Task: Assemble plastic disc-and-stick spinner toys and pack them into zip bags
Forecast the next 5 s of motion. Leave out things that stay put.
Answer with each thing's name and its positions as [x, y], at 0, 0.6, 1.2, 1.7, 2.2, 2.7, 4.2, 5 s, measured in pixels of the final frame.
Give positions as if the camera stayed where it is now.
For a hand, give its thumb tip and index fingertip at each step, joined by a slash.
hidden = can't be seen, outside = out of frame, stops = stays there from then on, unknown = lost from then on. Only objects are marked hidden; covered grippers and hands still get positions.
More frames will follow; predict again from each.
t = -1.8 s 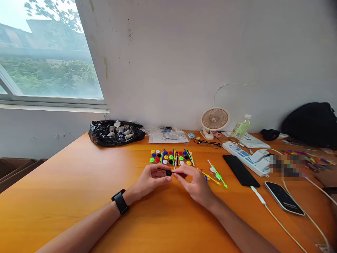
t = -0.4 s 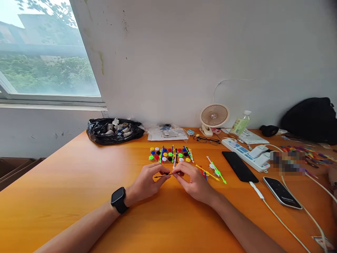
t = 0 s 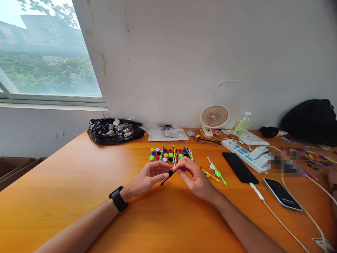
black arrow spinner: [170, 174] [169, 169] [167, 167] [160, 162] [162, 163] [156, 162] [154, 190] [154, 190]
white arrow spinner: [212, 167] [212, 167] [212, 167] [197, 178] [182, 188] [169, 194] stops
green arrow spinner: [218, 174] [218, 174] [218, 174] [202, 180] [187, 186] [172, 191] [174, 193] [174, 193]
yellow arrow spinner: [208, 174] [208, 174] [208, 174] [194, 186] [181, 197] [163, 198] stops
blue arrow spinner: hidden hidden hidden [207, 185] [199, 192] [177, 201] [178, 204] [178, 204]
red arrow spinner: hidden hidden hidden [202, 179] [189, 189] [169, 205] stops
left hand: [170, 175]/[172, 170] [168, 172]/[167, 167] [167, 170]/[166, 165] [158, 159]/[161, 163] [161, 163]/[163, 159] [165, 165]/[165, 164] [165, 134]/[165, 133] [166, 137]/[168, 130]
right hand: [178, 170]/[174, 171] [182, 169]/[184, 150] [183, 164]/[188, 179] [202, 168]/[200, 162] [189, 208]/[175, 193] [170, 210]/[165, 183] [180, 131]/[184, 128] [175, 136]/[172, 137]

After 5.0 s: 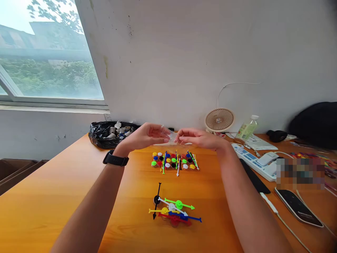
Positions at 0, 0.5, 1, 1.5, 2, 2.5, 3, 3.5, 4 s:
clear zip bag: [172, 138] [170, 129] [175, 147] [175, 145] [175, 147] [169, 146] [168, 145] [166, 146] [168, 137]
left hand: [170, 142]/[172, 135] [158, 126]/[155, 118] [173, 147]/[172, 145] [168, 142]/[165, 145] [173, 146]/[170, 148] [169, 144]/[163, 149] [169, 141]/[158, 145] [170, 129]/[160, 140] [174, 153]/[171, 116]
right hand: [180, 142]/[176, 142] [186, 128]/[184, 129] [181, 132]/[182, 136] [183, 125]/[184, 125] [175, 128]/[179, 132] [178, 132]/[174, 125] [180, 129]/[177, 126] [156, 151]/[162, 120] [174, 126]/[171, 117]

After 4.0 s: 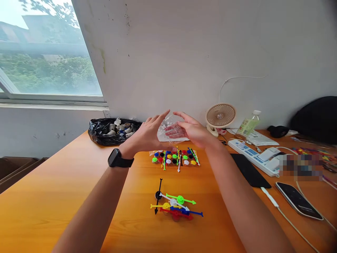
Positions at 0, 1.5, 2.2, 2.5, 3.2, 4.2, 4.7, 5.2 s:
clear zip bag: [168, 133] [179, 136] [170, 131] [169, 133] [165, 141] [169, 134] [163, 163] [161, 152]
left hand: [175, 149]/[172, 112] [170, 129]/[167, 131] [170, 132]/[171, 128] [170, 134]/[175, 133] [171, 176]/[186, 147] [164, 127]/[165, 130] [162, 141]/[161, 146] [160, 136]/[166, 135]
right hand: [175, 122]/[172, 113] [196, 123]/[169, 122] [175, 144]/[162, 123] [172, 148]/[160, 122] [170, 163]/[157, 127] [183, 151]/[171, 119] [176, 127]/[166, 118] [177, 134]/[178, 133]

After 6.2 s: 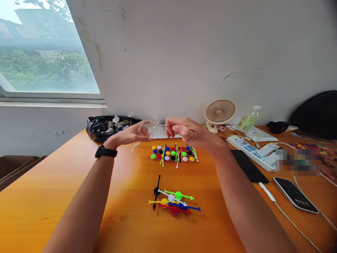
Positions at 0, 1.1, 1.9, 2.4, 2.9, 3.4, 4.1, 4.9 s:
black arrow spinner: [157, 191] [157, 191] [171, 114] [167, 128] [143, 148] [143, 146] [143, 146] hidden
white arrow spinner: [172, 198] [172, 198] [172, 198] [172, 198] [172, 198] [172, 198] [159, 173] [167, 122]
clear zip bag: [146, 134] [139, 134] [149, 136] [154, 138] [151, 138] [149, 137] [149, 135] [154, 138]
left hand: [152, 140]/[153, 124] [147, 142]/[147, 126] [156, 148]/[160, 134] [165, 143]/[166, 137] [158, 144]/[159, 141] [157, 143]/[161, 136] [156, 141]/[160, 135] [160, 144]/[167, 138]
right hand: [169, 130]/[172, 137] [164, 183]/[160, 181] [181, 114]/[181, 113] [174, 123]/[171, 124] [169, 134]/[176, 138] [161, 195]/[160, 191] [151, 169]/[148, 171] [173, 113]/[171, 111]

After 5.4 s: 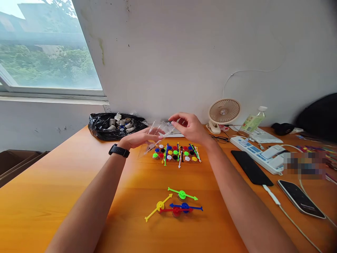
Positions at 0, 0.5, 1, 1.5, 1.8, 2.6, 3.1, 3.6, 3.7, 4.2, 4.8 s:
white arrow spinner: [152, 145] [141, 146] [148, 144] [158, 150] [160, 149] hidden hidden hidden hidden hidden hidden
green arrow spinner: [182, 195] [182, 195] [170, 163] [174, 126] [156, 148] [187, 140] [165, 131] [170, 139] [171, 140] [177, 141] [162, 124]
yellow arrow spinner: [161, 206] [161, 206] [161, 206] [161, 206] [161, 206] [161, 206] [160, 207] [171, 126] [187, 114] [184, 120] [165, 122]
clear zip bag: [157, 136] [143, 140] [152, 137] [158, 142] [160, 140] [187, 127] [163, 123] [166, 132] [168, 133] [173, 133] [158, 116]
left hand: [163, 138]/[165, 135] [156, 140]/[152, 139] [155, 131]/[160, 130] [168, 142]/[176, 137] [169, 140]/[175, 137] [186, 144]/[187, 140] [170, 134]/[167, 129] [171, 146]/[170, 139] [173, 148]/[172, 141] [179, 150]/[179, 142] [165, 129]/[164, 123]
right hand: [171, 123]/[169, 124] [176, 192]/[168, 186] [168, 154]/[163, 150] [177, 114]/[176, 110] [173, 121]/[172, 122] [199, 109]/[194, 102] [160, 218]/[159, 207] [169, 122]/[173, 120] [187, 106]/[190, 107] [183, 114]/[183, 116] [173, 171]/[176, 169]

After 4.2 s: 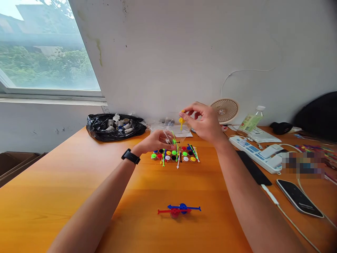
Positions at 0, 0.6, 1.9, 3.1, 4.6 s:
green arrow spinner: [174, 141] [159, 124] [164, 135] [170, 146] [160, 132]
yellow arrow spinner: [182, 120] [163, 122] [167, 141] hidden hidden
blue arrow spinner: [183, 208] [183, 208] [187, 114] [187, 131] [166, 132]
clear zip bag: [171, 134] [156, 116] [167, 129] [174, 139] [163, 124]
left hand: [176, 150]/[177, 143] [163, 129]/[162, 123] [170, 143]/[170, 135] [171, 157]/[177, 148] [166, 141]/[168, 129]
right hand: [180, 114]/[181, 116] [170, 172]/[174, 169] [187, 103]/[185, 110] [186, 127]/[185, 128] [166, 171]/[169, 171]

